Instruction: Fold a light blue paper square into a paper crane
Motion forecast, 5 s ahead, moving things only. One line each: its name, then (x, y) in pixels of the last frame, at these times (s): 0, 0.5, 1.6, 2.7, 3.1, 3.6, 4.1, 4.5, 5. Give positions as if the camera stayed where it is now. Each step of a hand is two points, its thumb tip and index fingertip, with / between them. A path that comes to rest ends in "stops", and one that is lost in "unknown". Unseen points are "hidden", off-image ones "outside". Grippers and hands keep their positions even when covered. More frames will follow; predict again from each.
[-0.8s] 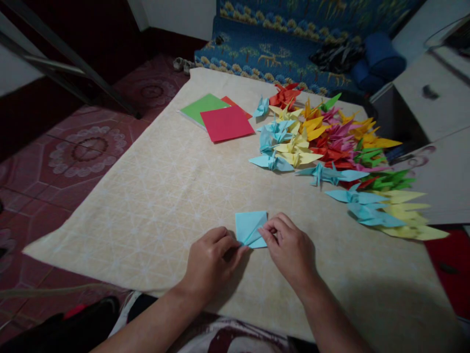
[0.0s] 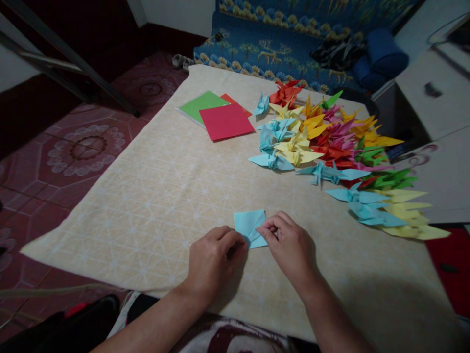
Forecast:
light blue folded paper square: (250, 227) (249, 226) (259, 238) (253, 262) (243, 270) (245, 254) (250, 237) stops
left hand: (243, 243)/(243, 244) (242, 246)/(253, 241) (240, 245)/(243, 230) (253, 233)/(247, 239) (260, 245)/(250, 250) (260, 241)/(268, 238) (259, 263)/(259, 245) (249, 254)/(253, 248) (242, 248)/(247, 245)
right hand: (260, 227)/(265, 231) (260, 220)/(267, 221) (268, 242)/(265, 223) (289, 251)/(277, 251) (273, 259)/(267, 247) (269, 250)/(257, 250) (265, 247)/(257, 247) (267, 242)/(261, 241) (266, 239)/(261, 242)

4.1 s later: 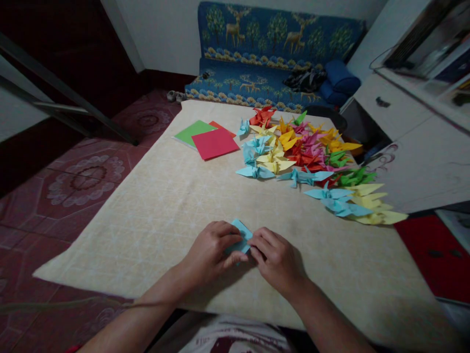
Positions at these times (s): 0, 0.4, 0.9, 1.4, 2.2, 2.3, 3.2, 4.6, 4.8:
light blue folded paper square: (241, 238) (241, 237) (238, 240) (238, 240) (238, 241) (238, 241) (240, 241) (249, 196) (249, 201)
left hand: (248, 258)/(249, 245) (240, 253)/(245, 249) (234, 249)/(239, 246) (233, 246)/(232, 247) (230, 241)/(231, 242) (230, 241)/(230, 244) (230, 242)/(235, 240) (250, 191)/(247, 196) (251, 194)/(245, 201)
right hand: (255, 246)/(248, 247) (257, 242)/(252, 242) (255, 240)/(252, 243) (250, 243)/(253, 244) (250, 241)/(253, 243) (250, 241)/(253, 243) (268, 240)/(264, 238) (250, 197)/(251, 199) (253, 198)/(254, 204)

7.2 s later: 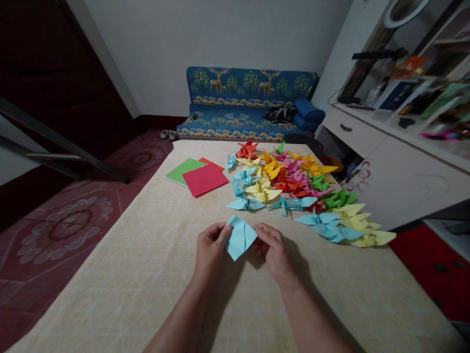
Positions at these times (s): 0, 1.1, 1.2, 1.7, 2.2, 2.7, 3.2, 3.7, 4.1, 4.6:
left hand: (233, 226)/(233, 228) (232, 226)/(232, 228) (231, 226)/(231, 226) (232, 226)/(232, 228) (243, 234)/(237, 226) (230, 229)/(232, 223) (233, 228)/(235, 225) (238, 231)/(234, 226) (241, 233)/(237, 227) (244, 236)/(242, 229)
right hand: (256, 230)/(253, 237) (257, 234)/(250, 236) (254, 234)/(249, 238) (255, 232)/(250, 240) (244, 238)/(245, 240) (246, 234)/(250, 246) (253, 233)/(248, 231) (251, 235)/(245, 232) (252, 233)/(249, 236) (247, 234)/(243, 238)

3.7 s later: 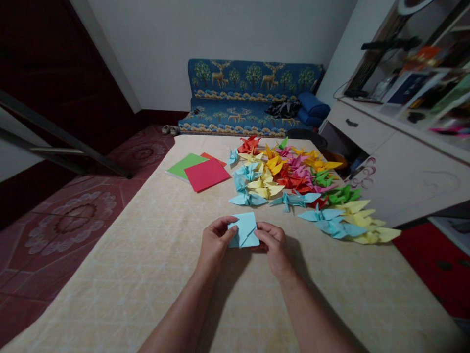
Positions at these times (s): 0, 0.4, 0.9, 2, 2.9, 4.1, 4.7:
light blue folded paper square: (245, 230) (246, 231) (247, 232) (245, 240) (243, 226) (246, 230) (249, 235)
left hand: (240, 226)/(236, 221) (243, 228)/(239, 222) (246, 231)/(244, 224) (237, 238)/(240, 229) (236, 224)/(237, 216) (238, 230)/(239, 219) (244, 230)/(247, 223)
right hand: (253, 230)/(247, 227) (254, 228)/(251, 231) (248, 229)/(245, 233) (251, 226)/(254, 241) (259, 223)/(255, 231) (253, 234)/(257, 210) (257, 227)/(258, 219)

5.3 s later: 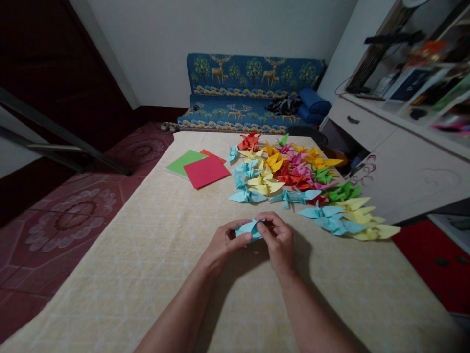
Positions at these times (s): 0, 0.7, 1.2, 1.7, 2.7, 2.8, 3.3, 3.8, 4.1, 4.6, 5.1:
left hand: (253, 235)/(255, 223) (244, 224)/(251, 223) (251, 232)/(252, 218) (252, 240)/(251, 215) (244, 227)/(246, 213) (240, 223)/(245, 215) (247, 230)/(248, 217) (247, 229)/(246, 218) (241, 222)/(246, 216) stops
right hand: (260, 223)/(258, 221) (262, 223)/(255, 224) (258, 233)/(252, 222) (260, 232)/(255, 223) (258, 231)/(251, 223) (258, 230)/(252, 224) (259, 232)/(253, 225) (254, 233)/(253, 222) (255, 234)/(253, 221) (256, 230)/(249, 224) (255, 230)/(248, 225)

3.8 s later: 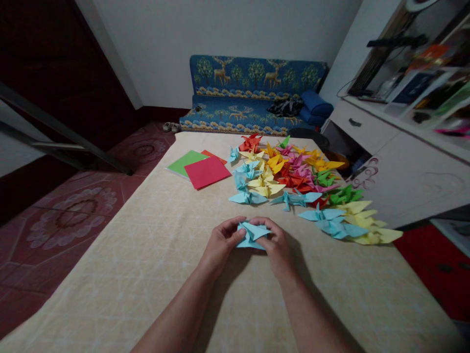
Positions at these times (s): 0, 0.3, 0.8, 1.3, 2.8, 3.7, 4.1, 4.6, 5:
left hand: (247, 230)/(246, 220) (241, 223)/(246, 217) (244, 223)/(248, 219) (244, 223)/(248, 218) (241, 222)/(247, 218) (242, 223)/(248, 218) (242, 223)/(248, 218) (248, 230)/(249, 221) (245, 227)/(250, 221)
right hand: (254, 235)/(253, 223) (255, 236)/(252, 222) (256, 231)/(248, 225) (255, 231)/(248, 226) (250, 239)/(242, 231) (255, 231)/(253, 226) (254, 228)/(248, 226) (257, 226)/(256, 227) (254, 233)/(247, 224)

